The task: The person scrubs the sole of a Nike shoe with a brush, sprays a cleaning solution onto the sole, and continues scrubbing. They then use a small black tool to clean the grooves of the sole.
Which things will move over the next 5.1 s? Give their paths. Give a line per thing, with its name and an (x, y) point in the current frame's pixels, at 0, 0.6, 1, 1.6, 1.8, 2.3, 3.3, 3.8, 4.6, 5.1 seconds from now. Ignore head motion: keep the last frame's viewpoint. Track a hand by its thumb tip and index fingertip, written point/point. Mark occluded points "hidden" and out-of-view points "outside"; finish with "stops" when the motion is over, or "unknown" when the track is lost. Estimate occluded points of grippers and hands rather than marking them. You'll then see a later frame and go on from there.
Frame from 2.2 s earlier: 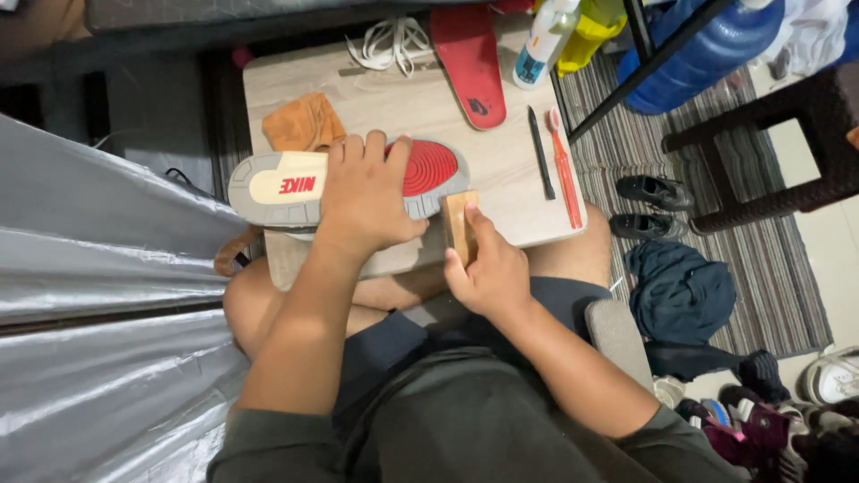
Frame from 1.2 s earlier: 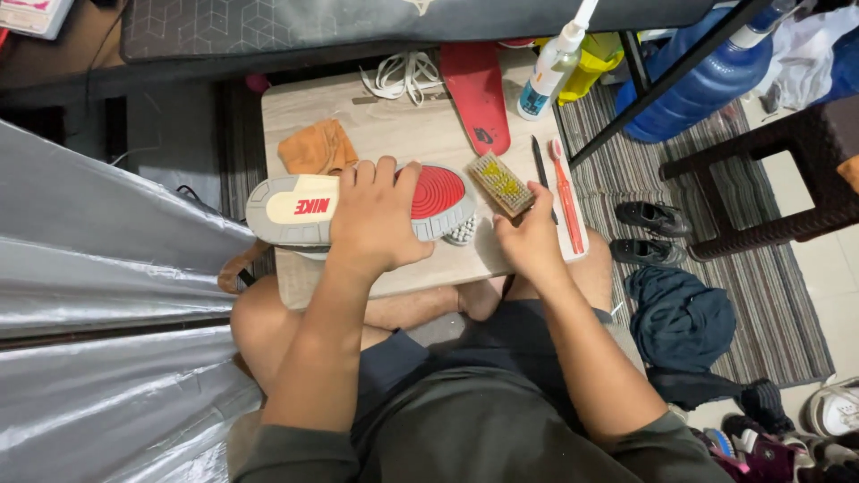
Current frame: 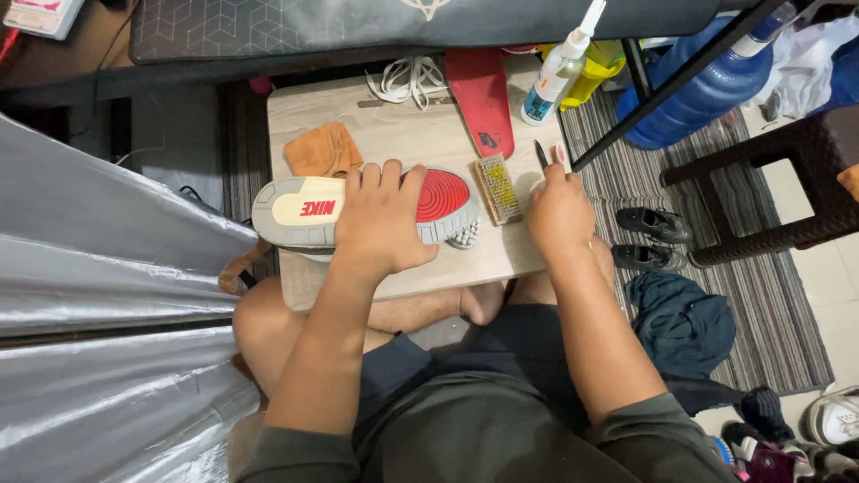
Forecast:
thin black pick tool: (546, 172) (535, 172) (531, 193) (524, 235) (538, 223) (522, 244) (524, 230) stops
right hand: (539, 195)/(549, 181) (536, 185)/(543, 171) (546, 217)/(533, 179) (517, 250)/(509, 224) (509, 224)/(518, 222) (472, 244)/(479, 235) (471, 228)/(484, 229) (476, 227)/(488, 232) (477, 227)/(489, 239) (477, 230)/(485, 240)

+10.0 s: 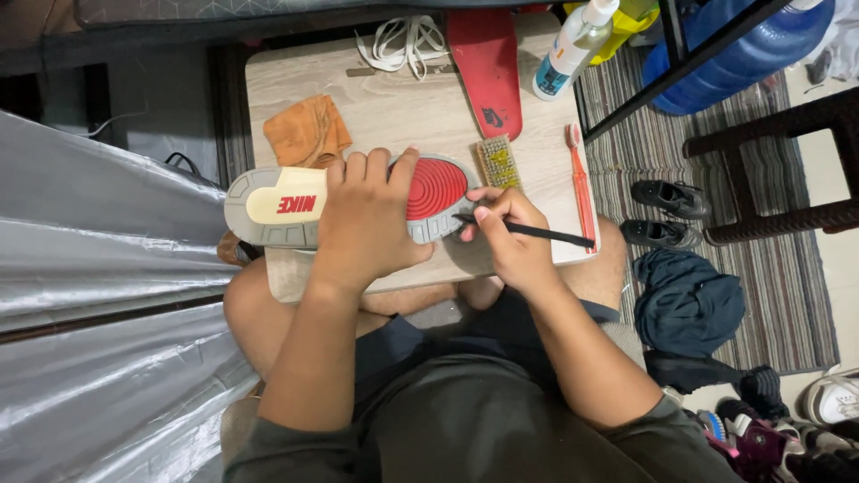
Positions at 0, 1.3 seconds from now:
thin black pick tool: (523, 229) (512, 249)

